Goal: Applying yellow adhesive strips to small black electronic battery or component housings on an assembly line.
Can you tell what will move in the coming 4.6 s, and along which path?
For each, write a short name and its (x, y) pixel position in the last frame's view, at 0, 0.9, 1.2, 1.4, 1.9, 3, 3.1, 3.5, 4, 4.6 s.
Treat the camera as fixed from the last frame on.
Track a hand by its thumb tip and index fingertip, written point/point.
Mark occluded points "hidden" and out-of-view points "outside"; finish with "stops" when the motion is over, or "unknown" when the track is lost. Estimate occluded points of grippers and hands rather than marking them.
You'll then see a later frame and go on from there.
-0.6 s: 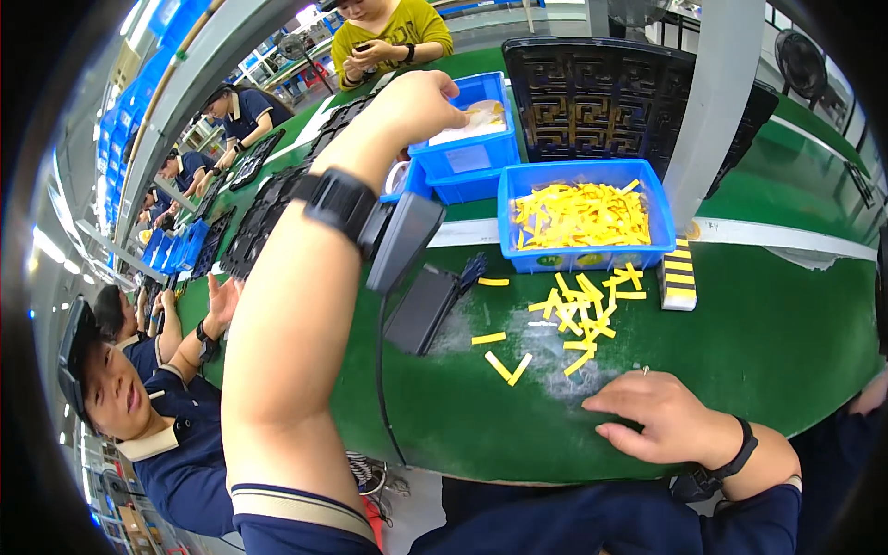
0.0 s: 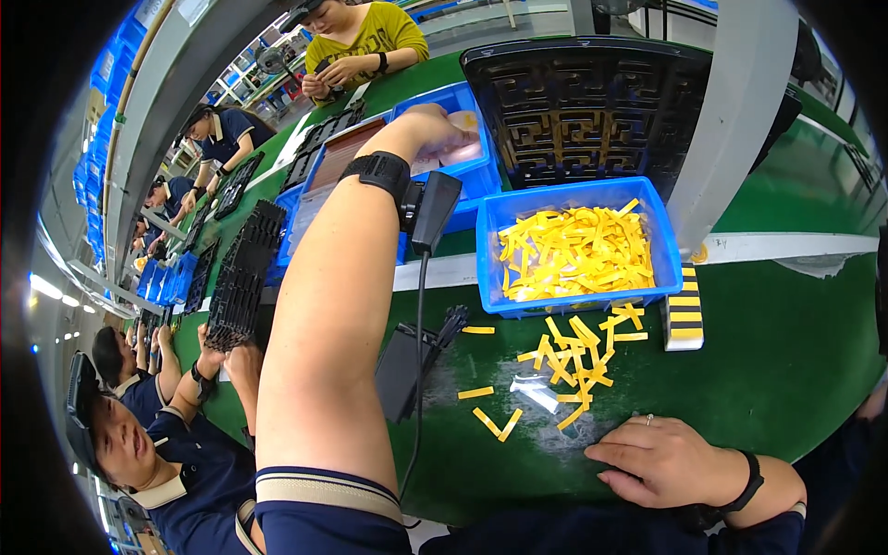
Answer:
bunch of yellow strips: (579, 358) (579, 358) (579, 358) (579, 358) (579, 358) (579, 358) (579, 358) (577, 367) (572, 376) (568, 363)
yellow adhesive strip: hidden (438, 108) (292, 1) (530, 130) hidden hidden hidden hidden hidden hidden
left hand: (468, 142)/(447, 129) (426, 114)/(425, 106) (290, 28)/(290, 12) (477, 171)/(459, 118) (489, 323)/(494, 311) (531, 389)/(531, 359) (529, 414)/(513, 358) (577, 417)/(557, 336) (568, 424)/(553, 344) (551, 394)/(543, 330)
right hand: (606, 476)/(596, 455) (607, 477)/(595, 455) (607, 475)/(599, 454) (604, 473)/(598, 453) (599, 471)/(595, 455) (603, 450)/(595, 426) (610, 437)/(605, 404) (588, 386)/(594, 327) (587, 385)/(581, 338) (592, 367)/(597, 324)

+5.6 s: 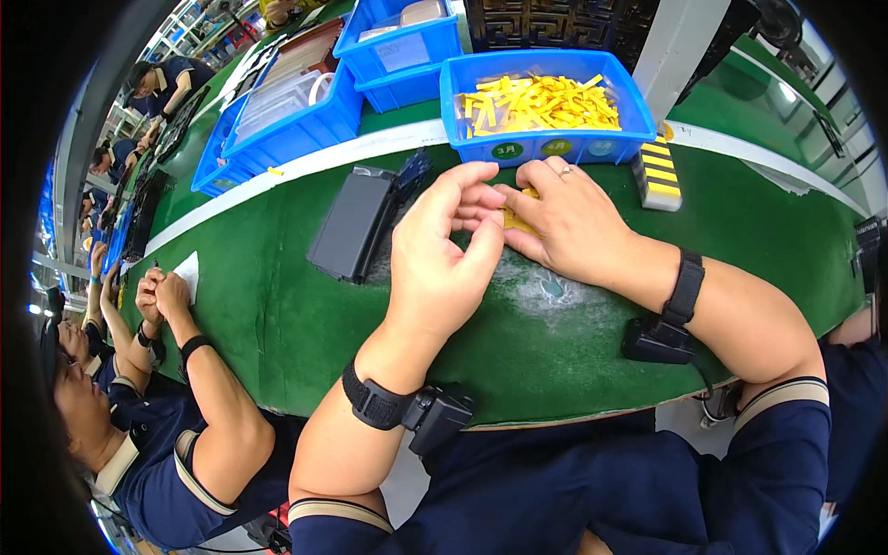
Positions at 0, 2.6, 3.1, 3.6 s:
stack of black battery housings with wires: (354, 223) (366, 201) (273, 209) (266, 176)
left hand: (494, 216)/(490, 170) (337, 222)/(323, 165) (261, 234)/(236, 192) (284, 176)/(242, 136)

